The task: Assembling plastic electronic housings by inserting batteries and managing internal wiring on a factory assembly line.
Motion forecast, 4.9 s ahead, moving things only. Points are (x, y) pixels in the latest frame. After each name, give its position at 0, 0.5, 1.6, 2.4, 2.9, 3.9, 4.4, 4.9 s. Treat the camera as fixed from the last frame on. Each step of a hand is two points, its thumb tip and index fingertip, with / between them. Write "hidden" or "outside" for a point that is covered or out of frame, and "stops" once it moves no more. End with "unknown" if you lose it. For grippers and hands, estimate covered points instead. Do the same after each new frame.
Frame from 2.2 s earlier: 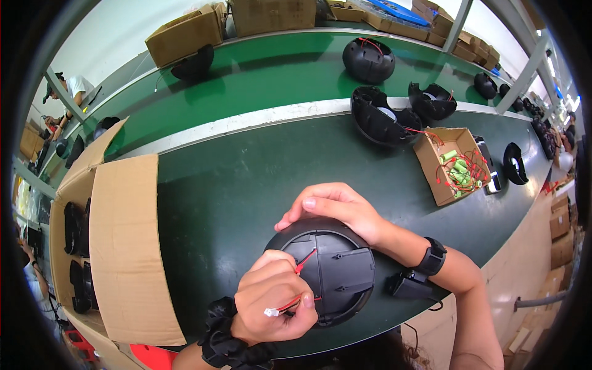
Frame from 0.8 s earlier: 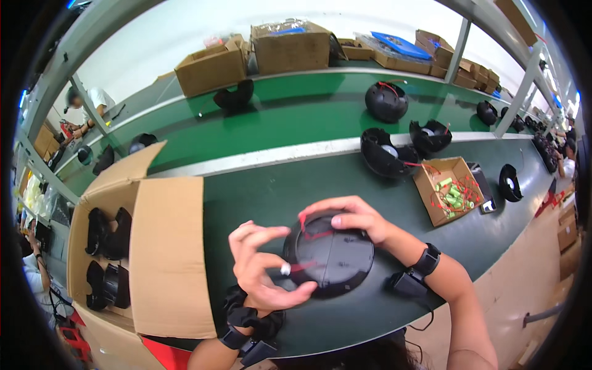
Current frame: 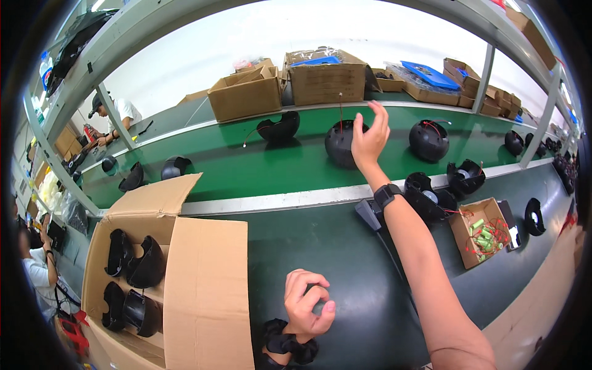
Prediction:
black half shell with wire: (278, 128) (282, 131) (353, 288) (358, 278) (357, 301) (356, 304) (354, 307) (357, 311)
green battery with red lead: hidden hidden hidden hidden hidden (433, 257) (391, 289) (392, 292)
left hand: (335, 300)/(323, 298) (332, 292)/(326, 296) (360, 328)/(356, 310) (374, 330)/(377, 314) (369, 339)/(365, 333) (362, 342)/(357, 339) (364, 342)/(353, 346) (369, 348)/(357, 350)
right hand: (359, 114)/(369, 105) (293, 127)/(292, 126) (394, 274)/(398, 264) (385, 317)/(392, 310) (487, 206)/(484, 200) (431, 268)/(438, 250) (400, 291)/(407, 285) (394, 296)/(404, 290)

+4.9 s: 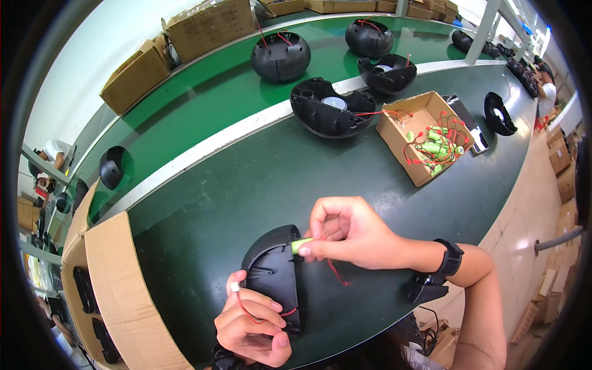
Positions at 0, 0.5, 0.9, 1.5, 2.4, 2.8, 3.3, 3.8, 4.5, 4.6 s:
black half shell with wire: (273, 275) (277, 274) (276, 279) (278, 278) (268, 262) (277, 265) (300, 287) (295, 293) (299, 292) (301, 293)
green battery with red lead: (302, 246) (303, 245) (308, 256) (300, 250) (288, 242) (297, 250) (308, 260) (320, 270) stops
left hand: (284, 328)/(275, 331) (293, 316)/(280, 332) (278, 310)/(265, 333) (282, 321)/(270, 338) (296, 292)/(284, 307) (324, 310)/(312, 313) (347, 329)/(319, 343) (326, 333)/(305, 346) (325, 333)/(307, 341) (328, 333)/(313, 340)
right hand: (306, 250)/(320, 239) (298, 255)/(307, 241) (329, 252)/(291, 220) (306, 267)/(279, 237) (312, 267)/(299, 244) (322, 292)/(314, 287) (337, 308)/(320, 299) (323, 287)/(283, 256) (321, 284)/(283, 260) (320, 285)/(285, 261)

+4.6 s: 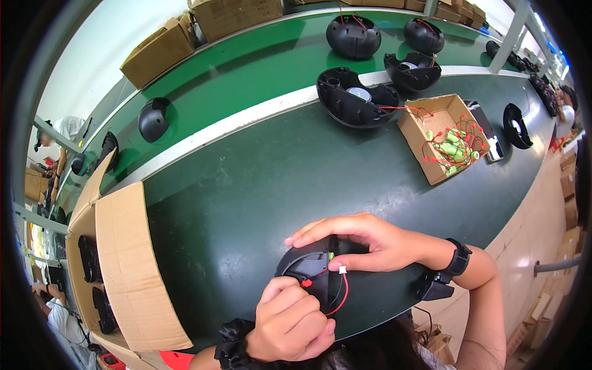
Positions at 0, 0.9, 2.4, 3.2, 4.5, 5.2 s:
black half shell with wire: (310, 275) (250, 263) (263, 259) (280, 266) (286, 247) (292, 249)
green battery with red lead: (331, 257) hidden (279, 242) hidden hidden hidden
black half shell cover: (154, 119) (154, 119) (318, 270) (335, 272) (344, 254) (347, 260)
left hand: (331, 319)/(315, 324) (290, 292)/(278, 304) (284, 297)/(273, 309) (318, 305)/(297, 316) (326, 282)/(311, 291) (323, 298)/(306, 301)
right hand: (329, 269)/(298, 241) (193, 129)/(194, 114) (310, 227)/(283, 200) (311, 226)/(283, 220) (327, 203)/(303, 197) (336, 212)/(288, 211)

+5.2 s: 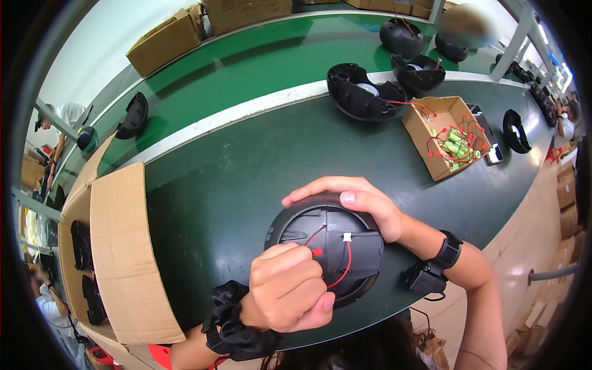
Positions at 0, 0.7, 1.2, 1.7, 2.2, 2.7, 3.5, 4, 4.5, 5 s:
black half shell with wire: (296, 240) (238, 101) (250, 64) (266, 50) stops
black half shell cover: (355, 250) (279, 94) (273, 56) (294, 45) stops
black half shell with wire: (133, 116) (133, 116) (133, 116) (133, 116) (158, 105) (221, 141) (316, 211) (336, 217) (337, 215) (323, 212)
left hand: (329, 290)/(312, 293) (240, 256)/(258, 248) (287, 259)/(277, 258) (284, 253)/(275, 258) (305, 233)/(299, 237) (281, 241)/(272, 246) (333, 265)/(330, 219) (356, 260)/(346, 222) (354, 263)/(347, 221) (352, 262)/(342, 232)
right hand: (346, 198)/(295, 199) (286, 56)/(268, 57) (279, 38)/(280, 37) (190, 52)/(176, 47) (177, 92)/(166, 92) (230, 107)/(230, 117) (347, 243)/(332, 226) (375, 221)/(382, 215) (374, 233)/(383, 231) (353, 236)/(361, 225)

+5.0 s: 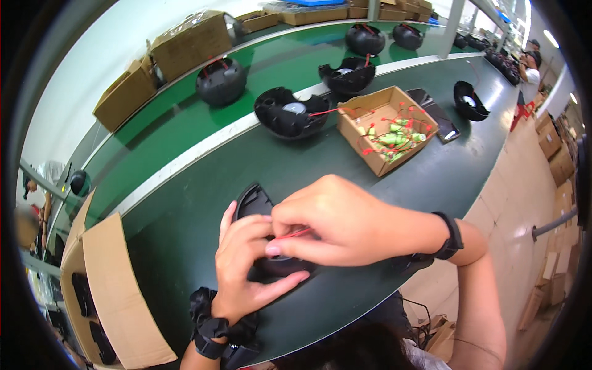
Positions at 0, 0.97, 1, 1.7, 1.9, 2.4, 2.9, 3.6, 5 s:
black half shell with wire: (264, 231) (247, 269) (247, 269) (245, 273) (242, 280) (245, 287) (256, 289) (252, 285) (241, 282)
green battery with red lead: hidden (370, 131) (370, 127) (401, 82) (317, 157) (265, 253) (267, 254) (264, 256) (247, 260)
left hand: (304, 271)/(283, 246) (288, 312)/(249, 305) (285, 313)/(246, 306) (286, 317)/(248, 311) (288, 327)/(242, 324) (293, 337)/(250, 337) (303, 344)/(264, 335) (296, 332)/(254, 335) (282, 320)/(241, 331)
right hand: (279, 249)/(293, 237) (381, 130)/(369, 123) (383, 128)/(372, 121) (403, 92)/(392, 71) (326, 170)/(305, 155) (272, 256)/(266, 249) (265, 262)/(263, 256) (274, 258)/(276, 252) (297, 273)/(282, 254)

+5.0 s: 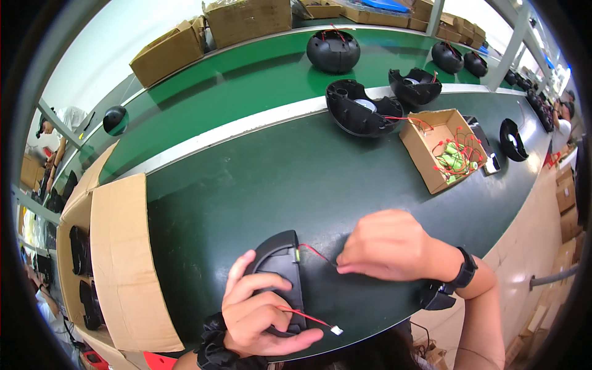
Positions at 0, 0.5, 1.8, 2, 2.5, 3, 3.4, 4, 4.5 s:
black half shell with wire: (278, 276) (287, 278) (287, 275) (240, 246) hidden hidden hidden (228, 237) (266, 266)
black half shell cover: hidden hidden (100, 252) (100, 252) (100, 252) (113, 234) (112, 241) (55, 165) (332, 261)
left hand: (319, 322)/(273, 330) (332, 334)/(315, 339) (319, 313)/(283, 329) (280, 262)/(252, 284) (254, 239)/(232, 250) (250, 239)/(229, 251) (260, 238)/(241, 250) (238, 232)/(233, 245) (273, 279)/(265, 294)
right hand: (348, 276)/(340, 254) (327, 328)/(316, 321) (317, 260)/(299, 223) (242, 215)/(193, 161) (95, 269)/(95, 256) (132, 233)/(121, 224) (124, 237)/(112, 221) (51, 91)/(64, 102) (310, 205)/(310, 210)

